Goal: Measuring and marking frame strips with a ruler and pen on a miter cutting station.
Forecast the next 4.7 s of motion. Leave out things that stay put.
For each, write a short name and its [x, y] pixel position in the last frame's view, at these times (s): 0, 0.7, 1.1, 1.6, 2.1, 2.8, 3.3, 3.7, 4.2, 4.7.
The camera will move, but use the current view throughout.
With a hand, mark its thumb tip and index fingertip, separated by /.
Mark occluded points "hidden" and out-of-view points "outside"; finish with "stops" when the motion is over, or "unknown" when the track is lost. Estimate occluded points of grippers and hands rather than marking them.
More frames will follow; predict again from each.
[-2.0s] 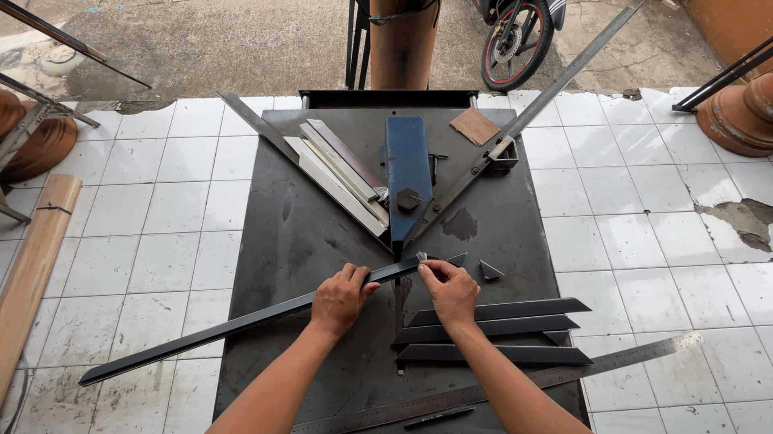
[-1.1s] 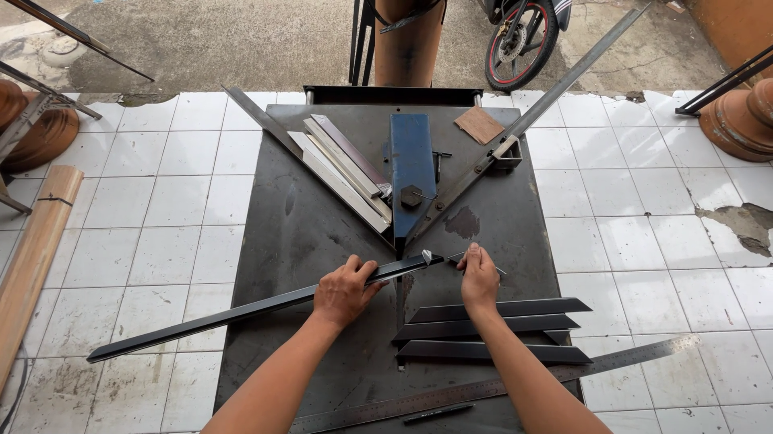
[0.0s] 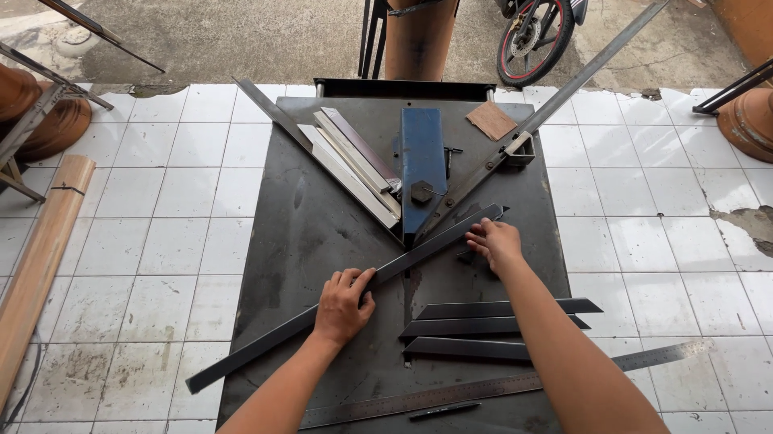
long black frame strip: [350, 295] [383, 290] [396, 274] [401, 267] [402, 270] [398, 241] [393, 271] [311, 352] [341, 364] [402, 364]
bundle of mitered black frame strips: [495, 328] [495, 328] [495, 328] [495, 328] [495, 328] [495, 328] [495, 328] [495, 328] [495, 328] [517, 336]
left hand: [367, 295]/[371, 272] [390, 295]/[389, 277] [394, 291]/[393, 275] [392, 288]/[393, 278] [394, 289]/[394, 284] [392, 258]/[390, 252] [391, 288]/[389, 283] [362, 314]/[358, 291] [406, 325]/[393, 304] [428, 290]/[433, 298]
right hand: [486, 219]/[489, 225] [443, 234]/[460, 216] [449, 226]/[470, 204] [456, 214]/[476, 194] [445, 261]/[443, 232] [447, 228]/[441, 201] [448, 257]/[441, 228] [443, 261]/[439, 241] [443, 276]/[429, 272] [486, 370]/[467, 302]

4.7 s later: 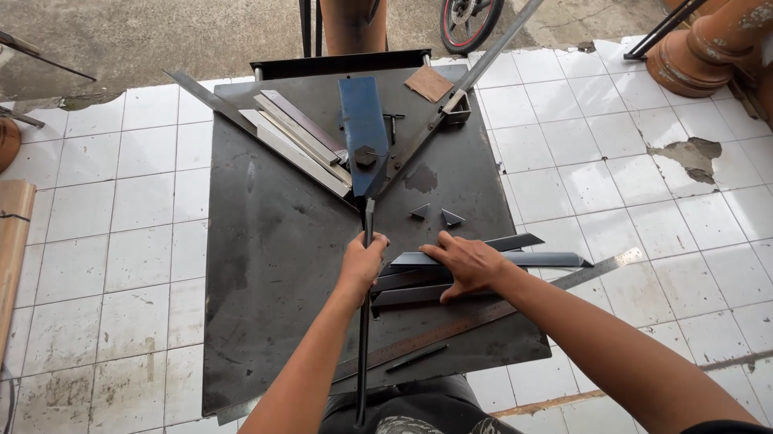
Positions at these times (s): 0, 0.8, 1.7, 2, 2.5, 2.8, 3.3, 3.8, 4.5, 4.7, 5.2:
long black frame strip: [365, 307] [408, 309] [543, 331] [599, 349] hidden hidden hidden hidden hidden hidden hidden
bundle of mitered black frame strips: [471, 271] [476, 260] [551, 286] [604, 325] [675, 363] [610, 369] [512, 348] [498, 352] [607, 318] [542, 271] [476, 263]
left hand: [380, 237]/[386, 245] [396, 243]/[400, 245] [520, 236]/[480, 258] [546, 280]/[520, 289] [598, 347]/[586, 349] [562, 376]/[552, 378] [485, 347]/[477, 350] [469, 353]/[458, 356] [602, 340]/[566, 331] [532, 277]/[507, 269] [463, 236]/[447, 237]
right hand: [444, 302]/[421, 247] [454, 291]/[437, 252] [504, 302]/[506, 262] [577, 344]/[566, 308] [705, 398]/[635, 354] [597, 348]/[588, 350] [494, 307]/[485, 306] [484, 324]/[479, 321] [531, 256]/[509, 241] [472, 233]/[456, 214] [406, 221]/[388, 199]

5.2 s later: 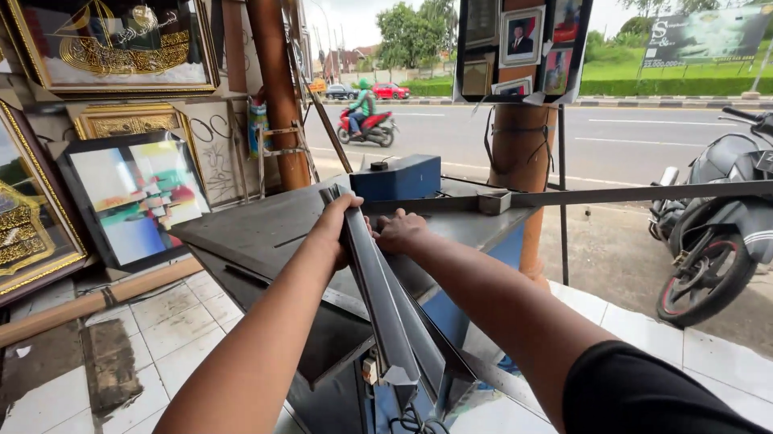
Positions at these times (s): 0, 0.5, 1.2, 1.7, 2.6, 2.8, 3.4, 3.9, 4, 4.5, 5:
bundle of mitered black frame strips: [380, 289] [466, 365] outside outside outside outside outside outside outside [192, 357] [219, 274]
left hand: [366, 203]/[364, 216] [512, 234]/[500, 246] outside [537, 390]/[512, 387] outside outside outside [258, 409]/[253, 415] [285, 370]/[255, 388] [153, 249]/[138, 270] [205, 204]/[189, 229]
right hand: [381, 252]/[383, 230] [508, 245]/[514, 266] [574, 381]/[572, 389] [515, 317]/[508, 312] [463, 398]/[463, 417] [401, 390]/[394, 413] [379, 413]/[365, 403] outside outside [167, 296]/[196, 389] [254, 287]/[263, 284]

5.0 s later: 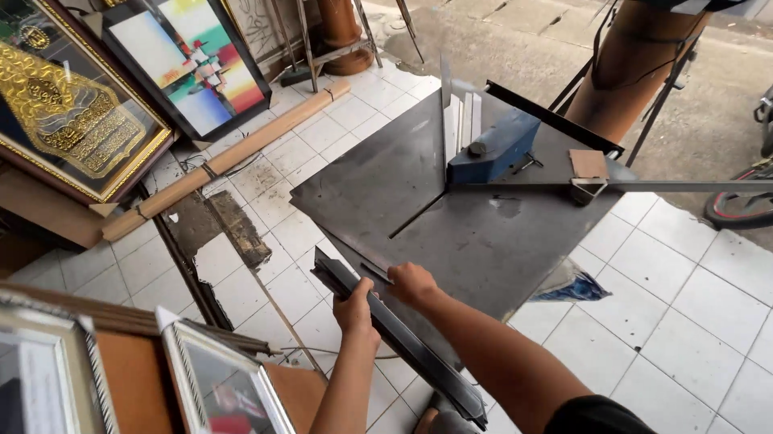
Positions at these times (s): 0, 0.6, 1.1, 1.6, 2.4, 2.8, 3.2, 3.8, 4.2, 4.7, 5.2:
bundle of mitered black frame strips: [399, 338] [454, 217] [432, 179] [430, 170] [446, 157] [463, 140] [480, 107] [515, 121] [511, 118] [512, 96] [518, 130]
black pen: [378, 274] [490, 141] [492, 109] [483, 122] [478, 131] hidden hidden hidden hidden hidden hidden
black T-handle key: [529, 163] [529, 163] [529, 163] [529, 163] [529, 163] [538, 154] [548, 144] [568, 84] [561, 93] [557, 93] [557, 86]
left hand: [375, 285]/[360, 285] [444, 165]/[434, 173] [446, 139]/[441, 143] [446, 136]/[441, 138] [460, 122]/[454, 127] [477, 101]/[471, 110] [497, 73]/[490, 78] [542, 81]/[531, 90] [547, 85]/[524, 97] [547, 56]/[520, 78] [538, 82]/[522, 96]
right hand: [390, 291]/[392, 282] [479, 140]/[485, 141] [483, 112]/[488, 111] [478, 127]/[482, 129] [482, 125]/[483, 130] [547, 97]/[546, 106] [548, 149]/[550, 153] [578, 84]/[577, 85] [573, 92]/[567, 92] [561, 95]/[555, 95] [565, 83]/[567, 83]

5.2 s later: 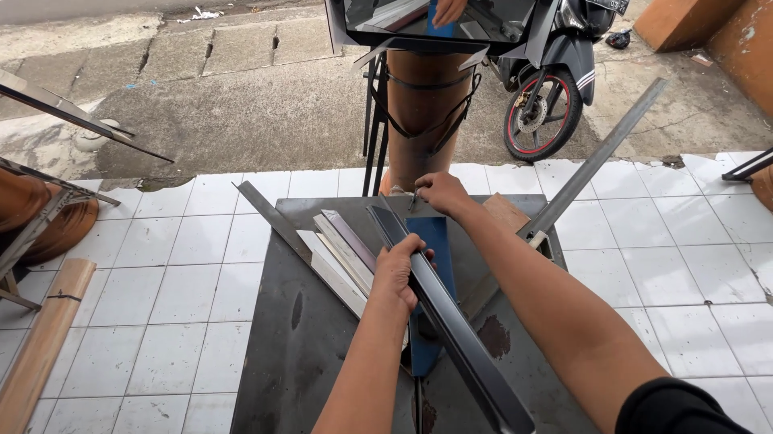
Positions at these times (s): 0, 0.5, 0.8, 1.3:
bundle of mitered black frame strips: [447, 316] [470, 360] outside outside
black T-handle key: [411, 195] [422, 217] [422, 217] hidden
left hand: [425, 245]/[397, 246] [424, 297]/[403, 296] [465, 390]/[456, 396] outside
right hand: [420, 190]/[417, 184] [458, 420]/[449, 321] outside outside

